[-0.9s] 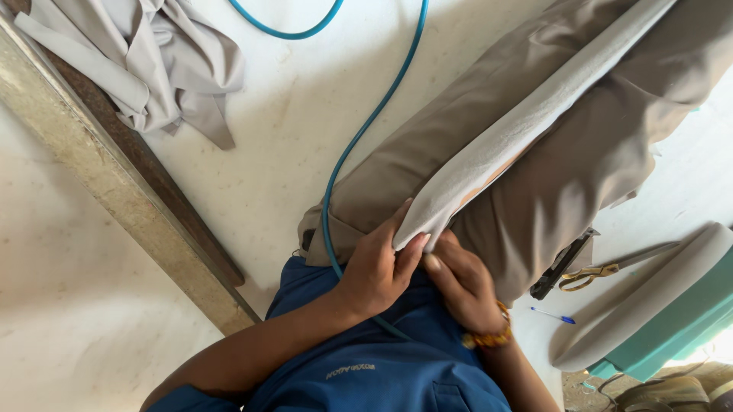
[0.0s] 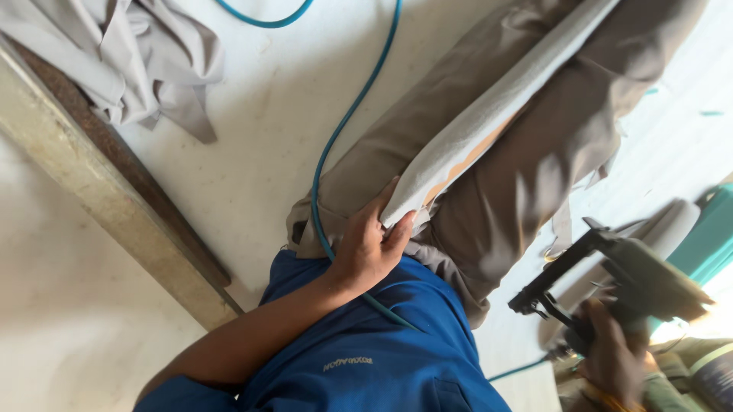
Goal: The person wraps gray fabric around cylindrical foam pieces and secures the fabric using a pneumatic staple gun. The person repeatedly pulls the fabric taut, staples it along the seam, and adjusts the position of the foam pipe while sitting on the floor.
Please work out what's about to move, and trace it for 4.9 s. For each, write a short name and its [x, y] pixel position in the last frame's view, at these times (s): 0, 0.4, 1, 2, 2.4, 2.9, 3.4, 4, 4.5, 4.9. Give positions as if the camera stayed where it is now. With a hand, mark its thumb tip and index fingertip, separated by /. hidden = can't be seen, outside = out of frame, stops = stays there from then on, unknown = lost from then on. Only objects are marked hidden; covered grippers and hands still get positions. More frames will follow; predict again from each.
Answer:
long gray fabric-covered padded board: [495, 112] [500, 111] [505, 112] [499, 119] [473, 109] [482, 117] [473, 110] [475, 102] [470, 103] [459, 106]
gray and red pneumatic staple gun: [619, 280] [485, 272] [479, 274] [561, 222] stops
left hand: [411, 216]/[400, 177] [413, 215]/[402, 169] [418, 219]/[408, 179] [422, 241]/[419, 167] [424, 241]/[416, 169] [420, 199]/[427, 133] [429, 207]/[428, 134] [424, 203]/[422, 130] [422, 204]/[420, 131] [431, 140]/[441, 82]
right hand: [588, 306]/[596, 298] [475, 312]/[481, 288] [476, 318]/[488, 293] [496, 197]/[489, 186] [477, 137]/[450, 149] [467, 149]/[445, 179] [476, 118]/[454, 145] [462, 121]/[442, 138] [478, 120]/[454, 134] [466, 118]/[449, 138]

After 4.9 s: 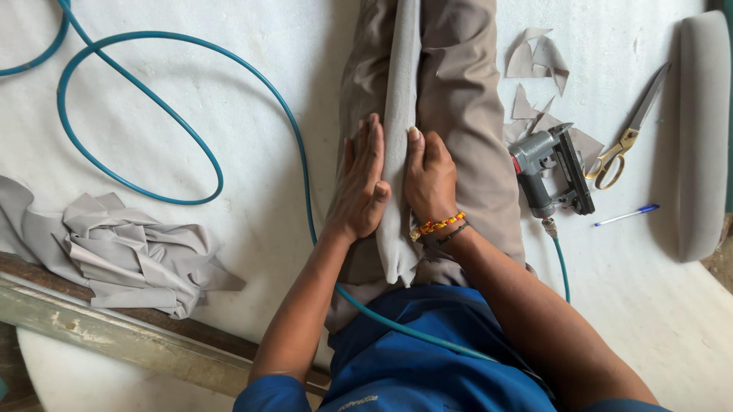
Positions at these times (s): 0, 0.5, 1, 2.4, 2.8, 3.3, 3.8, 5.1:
long gray fabric-covered padded board: [400, 128] [401, 118] [397, 115] [393, 121] [394, 121] [390, 116] [386, 115] [395, 102]
gray and red pneumatic staple gun: [550, 168] [550, 168] [550, 168] [607, 165] [476, 163] [459, 160] [456, 173] [542, 150]
left hand: [384, 188]/[372, 122] [412, 171]/[393, 103] [378, 136]/[366, 89] [391, 174]/[397, 124] [393, 177]/[397, 128] [392, 177]/[393, 126] [392, 175]/[391, 122] [363, 207]/[361, 143]
right hand: [416, 129]/[417, 148] [415, 130]/[415, 151] [411, 130]/[410, 150] [587, 192]/[591, 191] [493, 206]/[485, 197] [466, 198]/[460, 186] [472, 209]/[465, 201] [402, 170]/[396, 192]

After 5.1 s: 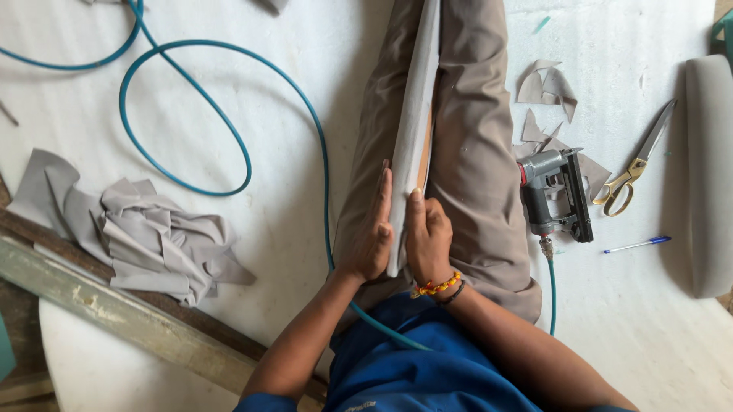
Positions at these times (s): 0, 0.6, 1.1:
long gray fabric-covered padded board: [415, 132] [409, 129] [417, 117]
left hand: [379, 223]/[381, 167] [400, 213]/[391, 162] [398, 197]/[408, 151]
right hand: [418, 195]/[412, 216] [414, 205]/[400, 219] [517, 179]/[511, 176]

